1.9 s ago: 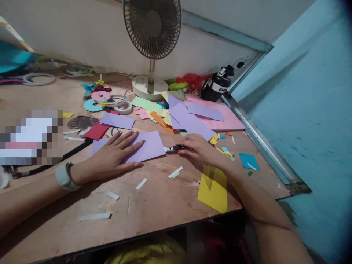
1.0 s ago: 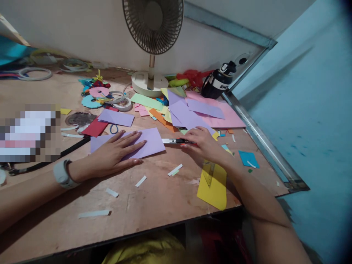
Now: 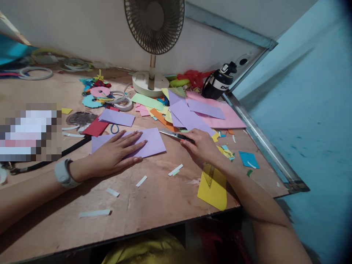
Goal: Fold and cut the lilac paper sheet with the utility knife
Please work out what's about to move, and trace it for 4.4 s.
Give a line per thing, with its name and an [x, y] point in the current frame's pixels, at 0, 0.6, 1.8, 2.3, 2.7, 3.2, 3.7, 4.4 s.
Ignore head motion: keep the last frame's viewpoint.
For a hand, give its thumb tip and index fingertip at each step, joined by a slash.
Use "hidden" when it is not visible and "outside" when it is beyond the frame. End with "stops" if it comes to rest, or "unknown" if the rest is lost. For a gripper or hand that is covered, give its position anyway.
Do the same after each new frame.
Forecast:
lilac paper sheet: [135, 144] [135, 143] [134, 144] [134, 145] [134, 145] [134, 145] [144, 142] [145, 141]
black and red utility knife: [179, 136] [177, 139] [176, 147] [176, 147] [178, 148] [177, 150] [182, 146] [182, 147]
right hand: [183, 140]/[178, 135] [179, 143]/[174, 136] [177, 150]/[172, 145] [178, 150]/[173, 145] [180, 152]/[174, 147] [179, 154]/[173, 148] [183, 149]/[177, 145] [182, 151]/[177, 147]

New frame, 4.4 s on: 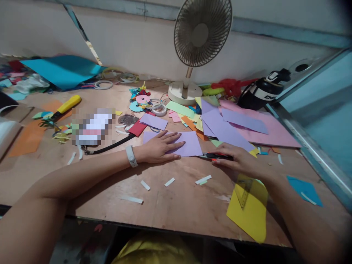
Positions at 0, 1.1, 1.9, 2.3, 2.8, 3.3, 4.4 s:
black and red utility knife: [212, 155] [207, 157] [209, 158] [213, 157] [217, 156] [219, 152] [220, 143]
right hand: [213, 160]/[206, 155] [207, 162]/[200, 156] [211, 163]/[204, 157] [215, 163]/[208, 155] [220, 161]/[212, 154] [221, 156]/[214, 150] [204, 146]/[211, 147]

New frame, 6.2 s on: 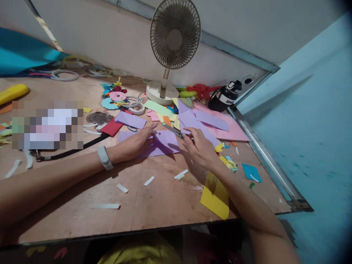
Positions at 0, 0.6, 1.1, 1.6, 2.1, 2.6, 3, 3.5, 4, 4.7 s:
black and red utility knife: [177, 132] [176, 156] [172, 156] [169, 154] [166, 155] [164, 156] [162, 156] [159, 157] [157, 159] [151, 160]
left hand: [153, 140]/[161, 124] [153, 140]/[160, 125] [147, 144]/[156, 126] [140, 153]/[151, 145] stops
right hand: [185, 135]/[183, 131] [176, 161]/[172, 153] [174, 160]/[169, 154] [171, 159]/[168, 154] [170, 160]/[166, 155] [167, 160]/[163, 156] [167, 161]/[162, 157] [163, 162]/[160, 157] [162, 162]/[159, 158] [156, 164]/[153, 160]

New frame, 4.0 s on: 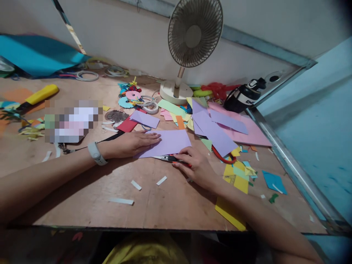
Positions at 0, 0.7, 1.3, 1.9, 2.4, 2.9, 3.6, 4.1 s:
black and red utility knife: [171, 158] [166, 159] [154, 160] [149, 174] [218, 128] [218, 136] stops
left hand: [150, 146]/[162, 143] [150, 146]/[162, 144] [150, 147]/[162, 145] [151, 146]/[163, 142] [152, 162]/[164, 147] [150, 158]/[164, 146] [152, 156]/[161, 155] [151, 157]/[163, 154]
right hand: [174, 162]/[172, 158] [168, 163]/[166, 159] [157, 164]/[155, 160] [157, 176]/[155, 172] [221, 132]/[221, 128] [191, 156]/[180, 153] [186, 162]/[184, 156] [190, 157]/[182, 157]

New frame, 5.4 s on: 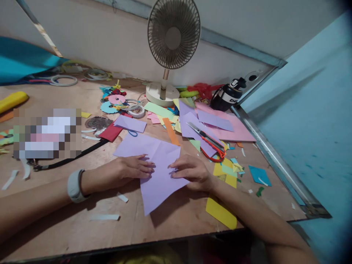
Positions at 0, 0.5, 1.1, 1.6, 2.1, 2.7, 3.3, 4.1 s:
lilac paper sheet: [159, 172] [159, 164] [156, 160] [156, 160] [156, 160] [156, 160] [157, 159] [158, 163]
left hand: [141, 176]/[156, 179] [135, 183]/[147, 182] [137, 180]/[144, 176] [136, 178]/[144, 176] [135, 179]/[144, 176] [130, 171]/[140, 166] [145, 187]/[157, 163] [147, 168]/[157, 162]
right hand: [177, 182]/[170, 180] [168, 164]/[174, 171] [165, 158]/[172, 160] [165, 158]/[172, 159] [165, 158]/[172, 159] [165, 157]/[172, 159] [165, 157]/[167, 146] [157, 189]/[157, 164]

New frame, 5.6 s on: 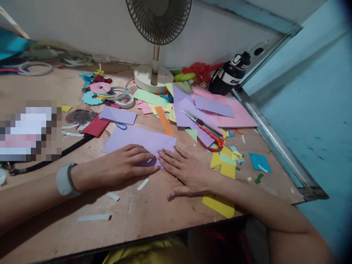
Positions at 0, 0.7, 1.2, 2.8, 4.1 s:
lilac paper sheet: [153, 155] [147, 157] [148, 157] [138, 152] [135, 135]
left hand: [140, 169]/[162, 170] [114, 179]/[138, 177] [116, 177]/[138, 177] unknown
right hand: [166, 201]/[156, 161] [165, 196]/[156, 162] [151, 172]/[164, 175] [153, 148]/[144, 127] [197, 129]/[202, 124]

